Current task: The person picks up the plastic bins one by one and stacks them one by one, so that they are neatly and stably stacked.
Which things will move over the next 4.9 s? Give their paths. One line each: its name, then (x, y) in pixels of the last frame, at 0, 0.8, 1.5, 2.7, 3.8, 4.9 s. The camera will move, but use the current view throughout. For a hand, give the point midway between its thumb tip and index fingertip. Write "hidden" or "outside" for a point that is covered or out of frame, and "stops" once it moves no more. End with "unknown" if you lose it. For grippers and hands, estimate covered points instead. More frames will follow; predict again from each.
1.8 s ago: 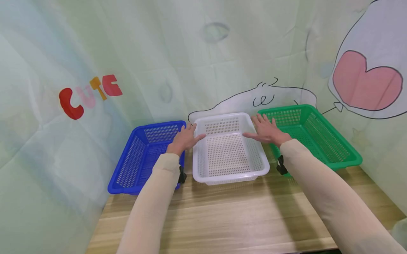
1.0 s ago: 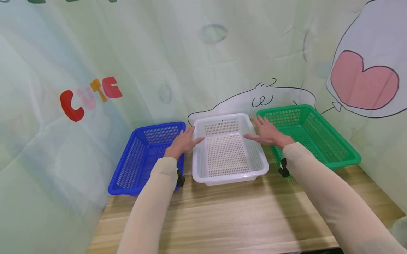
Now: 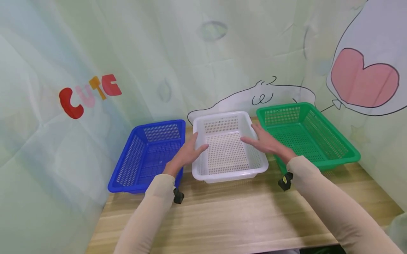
white plastic basket: (226, 147) (226, 147) (226, 147) (226, 148) (227, 140) (193, 129)
left hand: (196, 136) (195, 147) (193, 152) (192, 163) (190, 155) (153, 146)
right hand: (235, 130) (241, 142) (244, 149) (249, 157) (252, 149) (217, 135)

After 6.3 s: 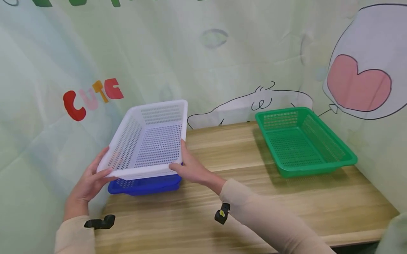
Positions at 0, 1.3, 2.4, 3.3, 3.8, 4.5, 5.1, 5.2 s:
white plastic basket: (151, 140) (150, 150) (152, 157) (154, 160) (158, 159) (167, 157) (179, 154) (180, 154)
blue plastic basket: (148, 185) (148, 185) (148, 185) (151, 192) (155, 191) (167, 189) (181, 185) (182, 185)
left hand: (105, 156) (108, 169) (113, 175) (114, 179) (117, 178) (128, 176) (141, 171) (143, 171)
right hand: (166, 148) (165, 158) (166, 163) (170, 168) (176, 166) (188, 164) (200, 161) (202, 161)

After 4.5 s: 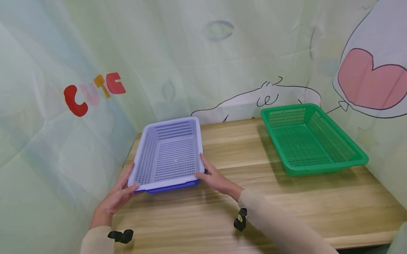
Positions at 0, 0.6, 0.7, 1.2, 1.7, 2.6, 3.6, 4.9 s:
white plastic basket: (170, 154) (182, 151) (183, 151) (190, 150) (193, 149) (207, 147) (220, 148) (226, 146)
blue plastic basket: (170, 188) (184, 184) (186, 184) (193, 184) (196, 184) (210, 181) (222, 184) (229, 183)
left hand: (131, 173) (144, 168) (145, 168) (153, 168) (155, 167) (170, 163) (183, 164) (189, 163)
right hand: (191, 162) (204, 159) (206, 158) (212, 158) (215, 158) (230, 156) (244, 158) (250, 157)

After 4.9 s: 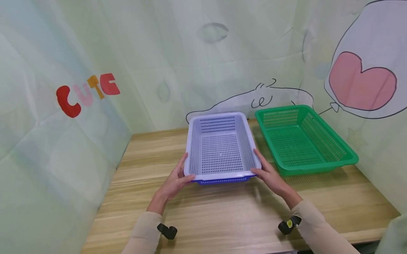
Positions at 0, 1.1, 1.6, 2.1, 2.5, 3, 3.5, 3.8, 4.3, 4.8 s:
left hand: (184, 164) (182, 162) (180, 154) (189, 146) (214, 144) (240, 147) (264, 154) (268, 158) (271, 159) (274, 160)
right hand: (245, 158) (244, 156) (249, 148) (258, 143) (275, 142) (302, 143) (328, 145) (339, 147) (349, 150) (352, 153)

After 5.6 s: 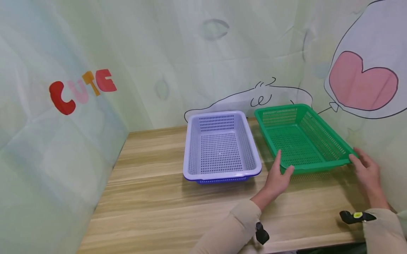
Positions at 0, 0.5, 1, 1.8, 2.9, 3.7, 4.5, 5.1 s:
green plastic basket: (301, 138) (301, 137) (301, 138) (301, 138) (304, 135) (307, 127) (296, 121) (279, 121)
left hand: (277, 156) (275, 155) (273, 156) (272, 154) (271, 150) (269, 142) (252, 136) (235, 134)
right hand: (343, 149) (338, 150) (336, 151) (337, 151) (340, 149) (346, 143) (335, 138) (314, 136)

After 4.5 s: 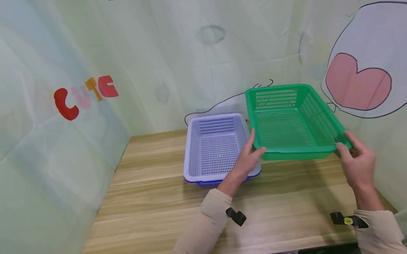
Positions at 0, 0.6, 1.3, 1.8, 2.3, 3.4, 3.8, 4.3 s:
green plastic basket: (293, 122) (276, 122) (253, 125) (236, 126) (224, 127) (221, 138) (221, 141) (220, 144)
left hand: (250, 137) (233, 135) (210, 137) (194, 139) (182, 142) (183, 152) (186, 156) (185, 157)
right hand: (332, 137) (311, 136) (285, 136) (266, 137) (252, 138) (247, 147) (245, 151) (245, 155)

